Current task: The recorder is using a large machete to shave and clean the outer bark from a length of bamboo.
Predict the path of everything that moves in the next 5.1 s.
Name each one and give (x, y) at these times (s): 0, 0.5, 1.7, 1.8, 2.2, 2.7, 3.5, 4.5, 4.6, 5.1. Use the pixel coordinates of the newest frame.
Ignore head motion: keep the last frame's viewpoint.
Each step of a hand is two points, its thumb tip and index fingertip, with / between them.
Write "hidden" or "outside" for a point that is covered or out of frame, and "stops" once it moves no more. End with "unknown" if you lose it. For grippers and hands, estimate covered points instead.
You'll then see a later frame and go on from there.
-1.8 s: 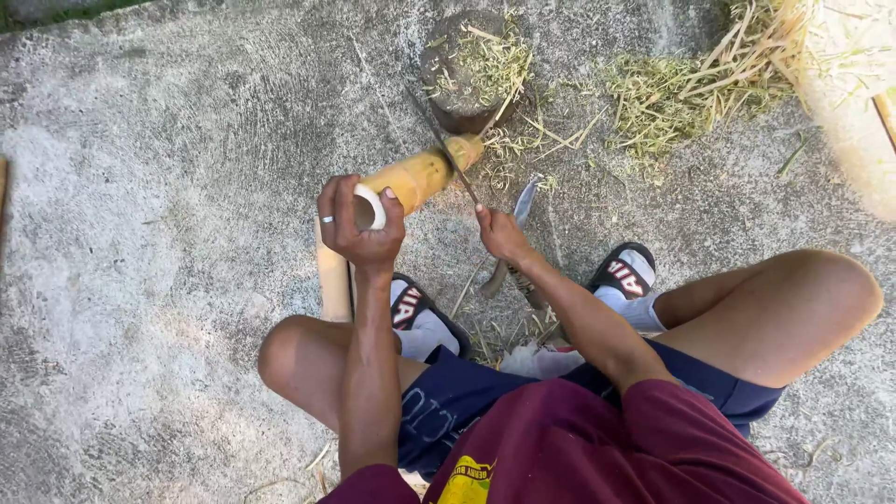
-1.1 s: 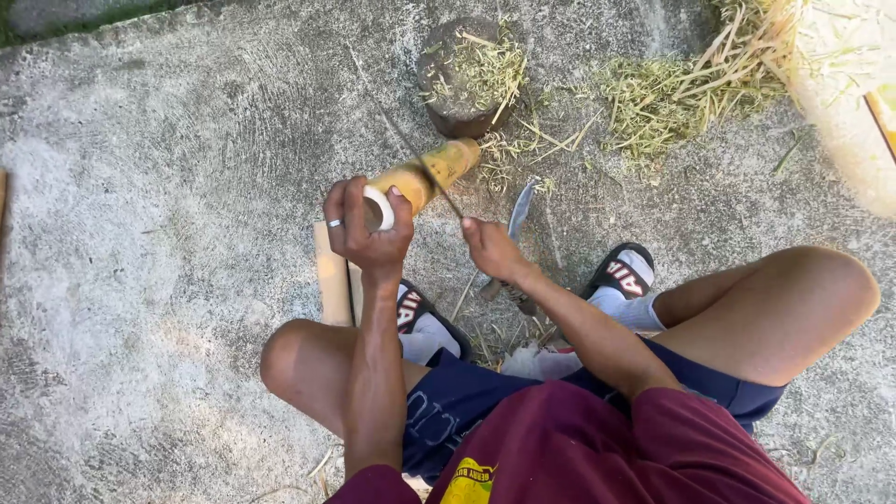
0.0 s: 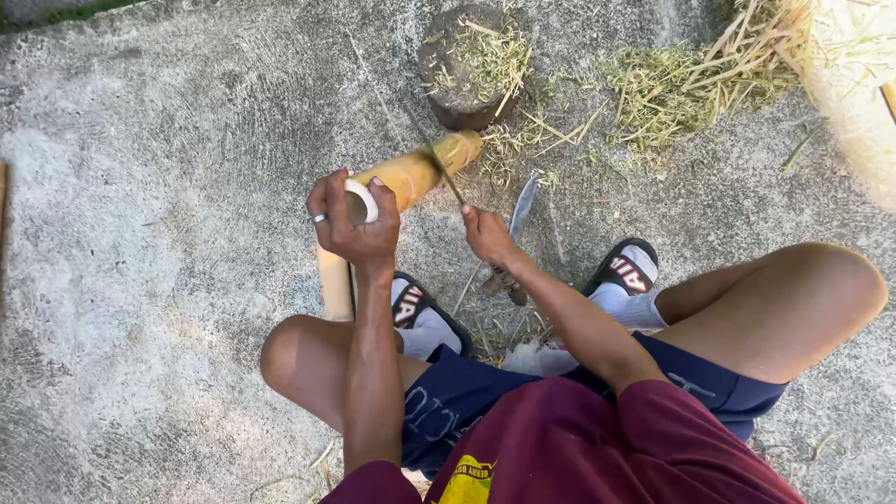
long dark machete: (441, 168) (476, 168) (417, 177) (446, 166) (430, 171) (466, 170) (437, 176) (429, 166) (421, 181) (419, 192)
left hand: (370, 184)/(344, 171) (371, 185)/(345, 174) (358, 177)/(330, 170) (355, 177)/(328, 170) (357, 175)/(330, 169) (352, 179)/(327, 173) (355, 177)/(329, 170) (347, 167)/(323, 160) (354, 176)/(330, 170) (353, 177)/(329, 173)
right hand: (462, 207)/(464, 226) (491, 190)/(495, 206) (457, 221)/(461, 236) (468, 207)/(473, 229) (459, 221)/(465, 236) (484, 207)/(487, 231) (464, 221)/(466, 237) (459, 225)/(461, 240) (456, 220)/(459, 233) (458, 234)/(463, 244)

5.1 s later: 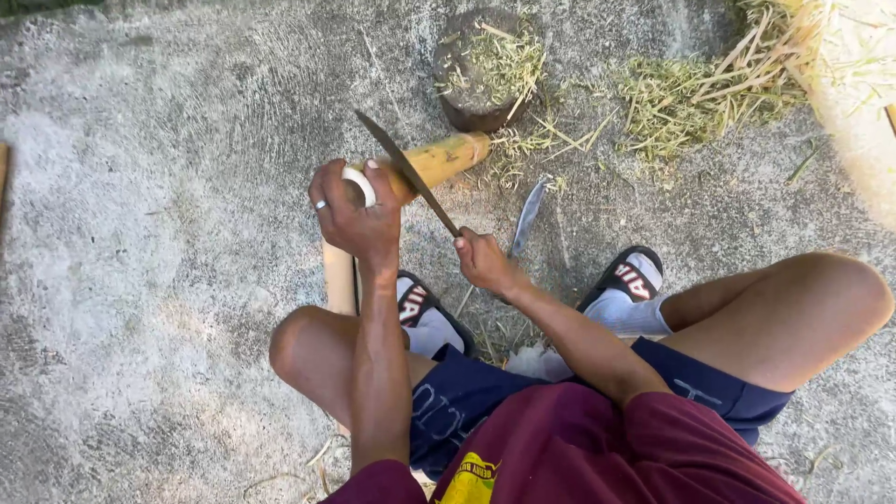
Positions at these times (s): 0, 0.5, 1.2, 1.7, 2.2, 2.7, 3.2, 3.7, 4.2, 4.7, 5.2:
thick yellow bamboo tube: (419, 167) (418, 169) (414, 165) (417, 163) (413, 170) (409, 172) (398, 174) (379, 146) (369, 123) (365, 111) (364, 108)
long dark machete: (423, 189) (466, 178) (458, 170) (492, 172) (482, 166) (487, 170) (493, 175) (513, 125) (474, 101) (492, 102) (459, 98)
left hand: (364, 166)/(340, 160) (363, 162)/(336, 156) (383, 169)/(329, 143) (377, 172)/(326, 145) (370, 182)/(338, 167) (360, 185)/(331, 171) (358, 182)/(327, 165) (296, 180)/(243, 161) (278, 133)/(213, 127) (264, 107)/(204, 105) (265, 109)/(202, 106)
right hand: (460, 232)/(463, 243) (479, 223)/(479, 245) (483, 213)/(484, 230) (506, 213)/(507, 237) (502, 205)/(505, 225) (505, 209)/(511, 228) (514, 220)/(522, 238) (526, 176)/(527, 200) (494, 142)/(496, 166) (508, 138)/(508, 174) (495, 142)/(499, 166)

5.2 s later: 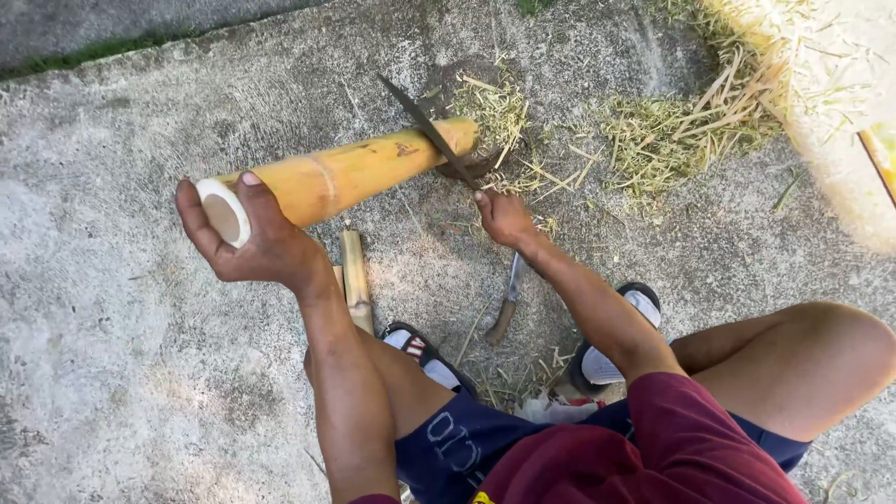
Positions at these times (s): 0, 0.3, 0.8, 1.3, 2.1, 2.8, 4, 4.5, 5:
thick yellow bamboo tube: (350, 172) (347, 169) (344, 181) (336, 170) (369, 178) (336, 163) (359, 215) (385, 233) (392, 237)
long dark machete: (442, 147) (440, 142) (491, 148) (522, 202) (519, 208) (512, 209) (375, 146) (358, 213) (369, 213)
left hand: (250, 182)/(186, 184) (245, 178)/(182, 179) (269, 185)/(157, 209) (296, 182)/(200, 175) (374, 213)/(260, 142) (337, 167)/(220, 151) (319, 268)/(259, 208) (370, 288)/(301, 242) (383, 300)/(304, 258)
right hand: (480, 187)/(486, 209) (479, 186)/(485, 209) (503, 181)/(511, 205) (536, 244)/(530, 272) (535, 251)/(528, 278) (531, 256)/(522, 283) (398, 233)/(386, 181) (437, 278)/(434, 275) (438, 270)/(443, 281)

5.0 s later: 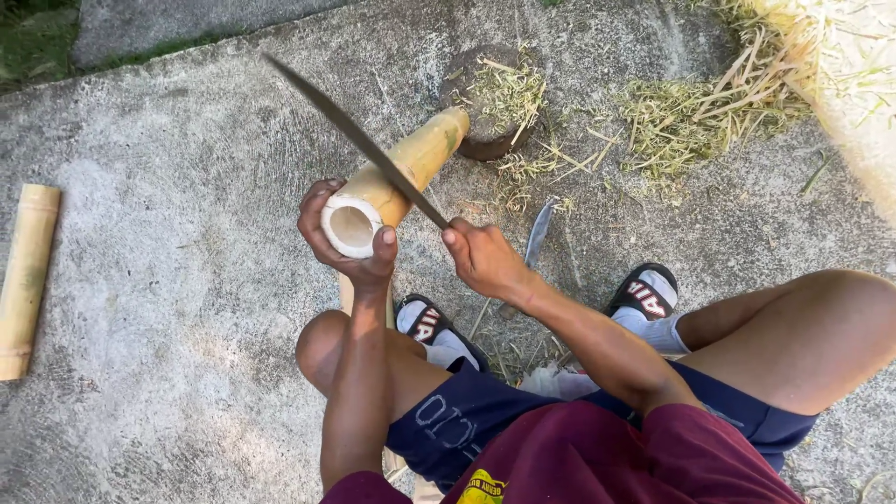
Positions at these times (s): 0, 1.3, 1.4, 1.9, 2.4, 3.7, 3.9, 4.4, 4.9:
thick yellow bamboo tube: (399, 178) (402, 179) (402, 179) (405, 178) (405, 176) (417, 187) (419, 183) stops
long dark machete: (386, 168) (405, 165) (416, 157) (387, 198) (390, 175) (419, 172) (405, 188) (422, 180) (436, 161)
left hand: (389, 233)/(323, 194) (390, 238)/(325, 201) (391, 240)/(327, 201) (397, 245)/(334, 199) (394, 242)/(332, 191) (421, 269)/(368, 208) (425, 266)/(372, 202) stops
right hand: (447, 223)/(454, 237) (450, 232)/(457, 242) (457, 215)/(462, 235) (452, 247)/(457, 256) (454, 241)/(461, 250) (473, 243)/(479, 253) (467, 252)/(477, 258) (479, 228)/(487, 254) (479, 224)/(487, 250)

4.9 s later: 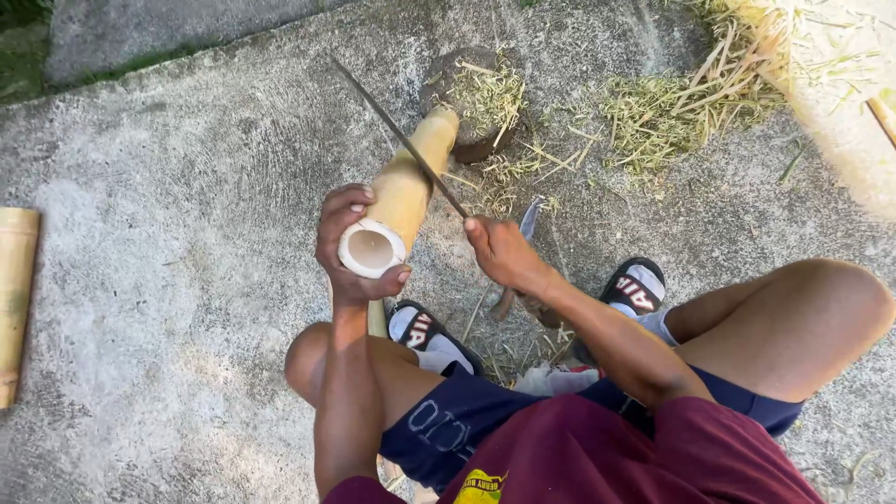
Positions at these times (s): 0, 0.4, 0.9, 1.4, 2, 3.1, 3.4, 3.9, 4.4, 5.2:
thick yellow bamboo tube: (407, 188) (408, 188) (406, 186) (408, 186) (402, 185) (390, 180) (389, 181) (380, 190) (372, 182) (369, 187)
long dark machete: (421, 162) (409, 185) (411, 175) (411, 182) (425, 165) (437, 158) (434, 164) (434, 165) (388, 174) (384, 203)
left hand: (413, 272)/(362, 211) (404, 277)/(362, 216) (409, 273)/(366, 208) (406, 276)/(367, 211) (397, 271)/(356, 206) (386, 250)/(326, 195) (383, 251)/(317, 199) (375, 251)/(310, 207) (364, 239)/(301, 201) (362, 239)/(295, 209)
right hand: (468, 223)/(478, 248) (473, 233)/(475, 249) (469, 234)/(478, 250) (466, 240)/(475, 249) (472, 219)/(477, 238) (467, 206)/(472, 231) (463, 215)/(467, 236) (467, 210)/(477, 239) (441, 234)/(450, 249) (444, 253)/(452, 261)

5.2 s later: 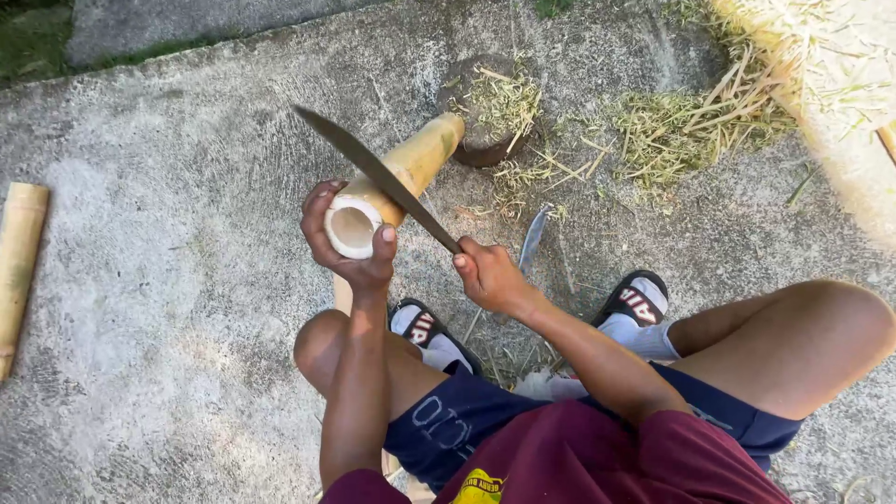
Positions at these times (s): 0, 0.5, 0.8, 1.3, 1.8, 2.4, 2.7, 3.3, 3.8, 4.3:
long dark machete: (405, 199) (395, 181) (410, 189) (435, 166) (435, 182) (422, 177) (398, 185) (430, 176) (380, 210) (425, 181)
left hand: (388, 229)/(326, 195) (379, 224)/(322, 193) (395, 231)/(337, 197) (387, 231)/(323, 199) (386, 237)/(328, 209) (378, 231)/(318, 208) (375, 232)/(312, 209) (367, 243)/(308, 215) (365, 237)/(307, 214) (371, 248)/(308, 217)
right hand: (460, 253)/(466, 262) (450, 241)/(455, 254) (459, 239)/(467, 255) (464, 223)/(469, 245) (470, 230)/(472, 254) (459, 239)/(463, 261) (448, 245)/(454, 259) (464, 226)/(468, 252) (439, 258)/(445, 261) (460, 225)/(466, 246)

